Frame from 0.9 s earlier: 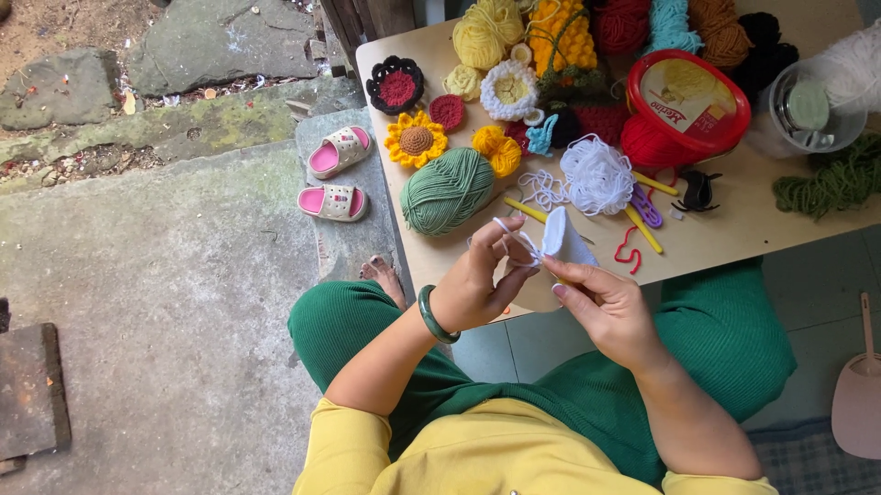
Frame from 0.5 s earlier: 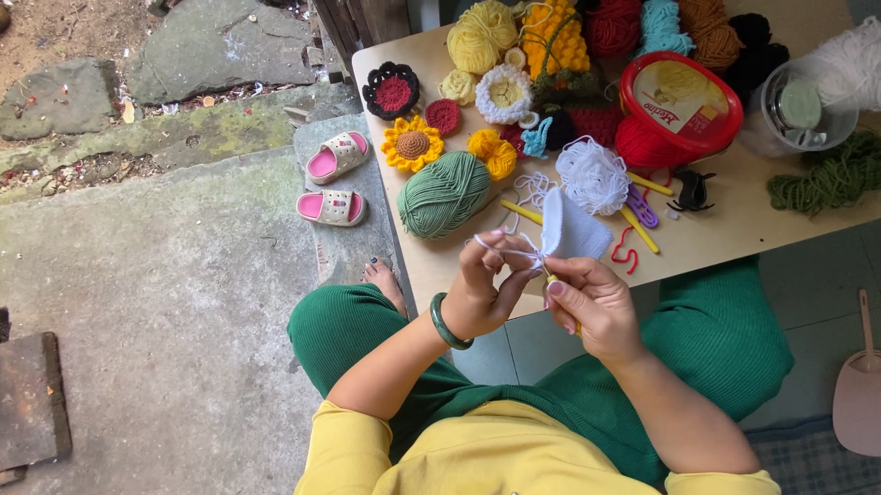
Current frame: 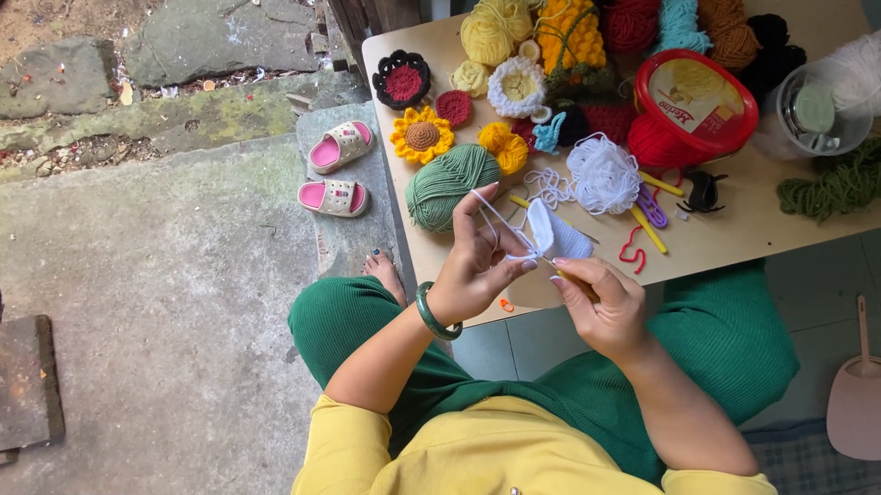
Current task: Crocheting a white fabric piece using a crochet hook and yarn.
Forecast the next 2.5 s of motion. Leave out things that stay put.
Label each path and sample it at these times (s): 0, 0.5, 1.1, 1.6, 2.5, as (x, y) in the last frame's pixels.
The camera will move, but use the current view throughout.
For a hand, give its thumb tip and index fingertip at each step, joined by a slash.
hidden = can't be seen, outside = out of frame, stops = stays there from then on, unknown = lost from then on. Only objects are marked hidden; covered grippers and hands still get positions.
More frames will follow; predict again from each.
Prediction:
white crocheted fabric piece: (555, 237) (525, 295) (504, 321) (518, 322) (501, 329)
left hand: (534, 263)/(492, 186) (525, 263)/(504, 188) (535, 300)/(540, 223) (543, 279)/(535, 203) (522, 288)/(537, 214)
right hand: (554, 277)/(554, 262) (561, 281)/(553, 276) (561, 297)/(545, 266) (562, 286)/(551, 262) (570, 292)/(571, 283)

